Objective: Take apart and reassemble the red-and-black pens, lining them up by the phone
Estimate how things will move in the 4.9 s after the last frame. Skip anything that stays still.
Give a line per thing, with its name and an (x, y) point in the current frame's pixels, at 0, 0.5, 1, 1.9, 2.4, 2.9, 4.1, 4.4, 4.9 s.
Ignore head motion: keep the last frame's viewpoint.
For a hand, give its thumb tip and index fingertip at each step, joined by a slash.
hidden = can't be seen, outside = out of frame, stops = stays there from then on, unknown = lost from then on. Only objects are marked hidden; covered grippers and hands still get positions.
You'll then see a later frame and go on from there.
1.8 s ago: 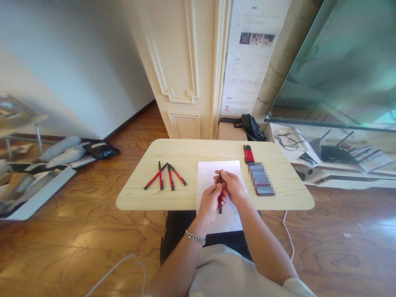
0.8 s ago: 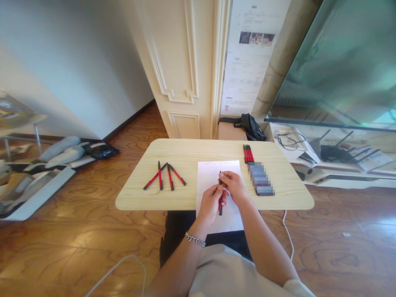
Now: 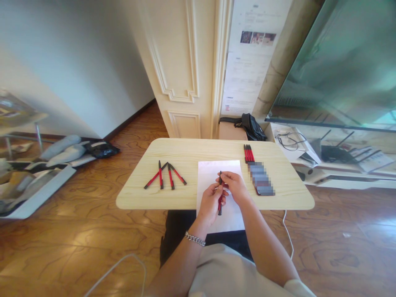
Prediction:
red pen barrel with black end: (220, 200) (220, 201) (220, 202) (212, 209) (218, 208) (217, 209) (218, 206) (219, 201) (221, 202)
thin ink refill: hidden hidden hidden (212, 186) (215, 185) (218, 184) (225, 176) stops
left hand: (223, 186)/(225, 188) (223, 186)/(225, 186) (224, 188)/(226, 187) (214, 194)/(217, 191) (220, 192)/(224, 191) (220, 193)/(222, 191) (221, 192)/(222, 187) (221, 188)/(217, 182) (223, 190)/(220, 183)
right hand: (222, 174)/(218, 175) (221, 175)/(219, 175) (222, 176)/(221, 173) (213, 174)/(214, 175) (219, 181)/(218, 184) (219, 174)/(223, 177) (223, 171)/(225, 174) (223, 185)/(219, 191) (223, 187)/(218, 190)

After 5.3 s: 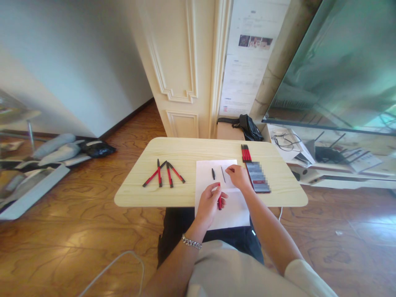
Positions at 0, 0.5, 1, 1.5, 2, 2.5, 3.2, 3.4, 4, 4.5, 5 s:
red pen barrel with black end: (220, 200) (218, 191) (229, 179) (232, 175) (232, 175) (232, 173) (221, 185) (218, 186) stops
left hand: (221, 187)/(221, 184) (218, 183)/(220, 184) (221, 184)/(221, 180) (213, 185)/(213, 184) (201, 185)/(201, 183) (202, 184)/(201, 183) (221, 186)/(223, 186) stops
right hand: (227, 170)/(226, 172) (227, 175)/(225, 176) (228, 177)/(228, 175) (231, 173)/(231, 172) (239, 177)/(237, 177) (231, 170)/(233, 174) (224, 178)/(221, 180) (230, 170)/(229, 170) (226, 171)/(224, 169) (222, 176)/(220, 174) (225, 171)/(223, 171)

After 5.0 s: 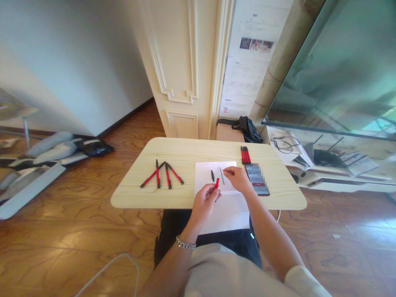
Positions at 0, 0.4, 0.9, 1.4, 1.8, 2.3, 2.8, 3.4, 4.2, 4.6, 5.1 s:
red pen barrel with black end: (216, 189) (215, 189) (218, 191) (217, 191) (216, 194) (211, 193) (208, 192) (207, 192) (206, 192) (212, 194) (212, 194)
thin ink refill: (222, 176) (221, 174) (226, 168) (222, 173) (219, 175) (213, 174) (210, 173) (209, 173) (207, 173) (215, 174) (216, 175)
left hand: (219, 190)/(220, 188) (217, 189)/(218, 187) (221, 192)/(221, 189) (221, 192)/(220, 188) (218, 193)/(219, 190) (214, 191)/(214, 189) (211, 191)/(211, 189) (211, 190)/(210, 188) (209, 191)/(209, 188) (215, 193)/(215, 191) (215, 194)/(215, 191)
right hand: (224, 173)/(222, 173) (222, 172)/(224, 175) (229, 162)/(229, 162) (222, 172)/(221, 173) (220, 177)/(219, 179) (216, 174)/(215, 174) (213, 173)/(213, 174) (211, 175)/(213, 173) (214, 170)/(211, 169) (220, 163)/(217, 162) (219, 164)/(217, 163)

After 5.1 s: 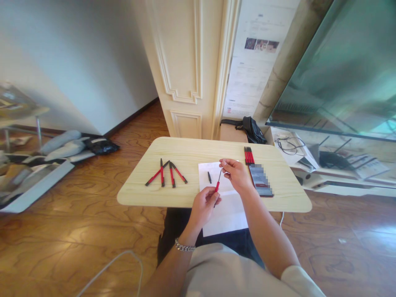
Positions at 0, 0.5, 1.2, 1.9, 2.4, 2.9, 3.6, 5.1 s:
black pen tip section: (209, 177) (209, 177) (210, 173) (221, 159) (222, 162) (218, 174) (220, 176) (224, 178)
thin ink refill: (220, 175) (219, 175) (211, 174) (217, 174) (219, 175) hidden hidden hidden
right hand: (223, 163)/(220, 162) (221, 167)/(219, 166) (208, 176)/(212, 177) (224, 157)/(222, 157) (224, 159)/(223, 158) (220, 172)/(218, 171) (219, 177)/(217, 178) (227, 174)/(225, 177)

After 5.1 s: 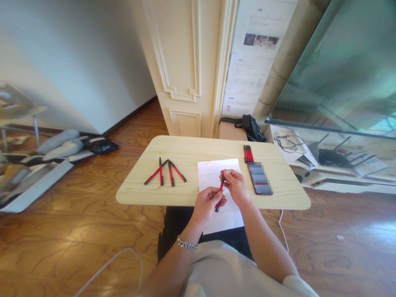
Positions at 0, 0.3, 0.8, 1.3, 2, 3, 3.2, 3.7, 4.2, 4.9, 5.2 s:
red pen barrel with black end: (220, 196) (220, 196) (220, 197) (220, 197) (222, 200) (223, 179) (230, 174) (246, 174) (246, 174) (244, 171) (237, 161)
black pen tip section: (223, 177) (224, 176) (224, 178) (224, 179) (223, 181) (207, 174) (213, 176) (234, 183) (234, 184) (232, 178) (224, 164)
left hand: (223, 192)/(223, 193) (223, 192)/(223, 193) (224, 194)/(224, 195) (224, 193)/(225, 194) (226, 195)/(226, 196) (224, 178)/(225, 177) (228, 183)/(228, 178) (210, 185)/(210, 182) (210, 186)/(210, 183) (211, 180)/(212, 177) (213, 173)/(216, 169)
right hand: (226, 172)/(224, 175) (228, 171)/(223, 172) (226, 173)/(223, 175) (226, 173)/(222, 176) (225, 174)/(219, 177) (231, 181)/(230, 181) (240, 172)/(238, 171) (256, 162)/(247, 165) (255, 161)/(249, 166) (252, 157)/(246, 160) (251, 151)/(237, 156)

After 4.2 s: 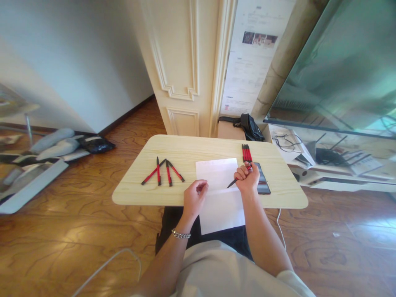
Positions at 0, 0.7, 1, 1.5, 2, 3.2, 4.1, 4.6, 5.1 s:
red pen barrel with black end: (244, 173) (242, 171) (236, 161) (231, 160) (227, 163) (241, 165) (234, 171) (234, 177) (260, 156)
black pen tip section: (232, 183) (230, 177) (222, 163) (217, 162) (216, 164) (231, 176) (216, 171) (222, 164) (258, 145)
left hand: (208, 186)/(208, 183) (209, 180)/(210, 176) (211, 173)/(214, 168) (212, 174)/(213, 169) (212, 174)/(212, 169) (211, 174)/(212, 170) (223, 174)/(226, 173) (231, 170)/(227, 173) (216, 180)/(215, 177)
right hand: (253, 161)/(247, 165) (250, 156)/(244, 160) (249, 150)/(235, 156) (222, 158)/(220, 161) (218, 164)/(216, 165) (253, 156)/(241, 166) (244, 169)/(241, 169) (232, 181)/(231, 178) (258, 155)/(260, 155)

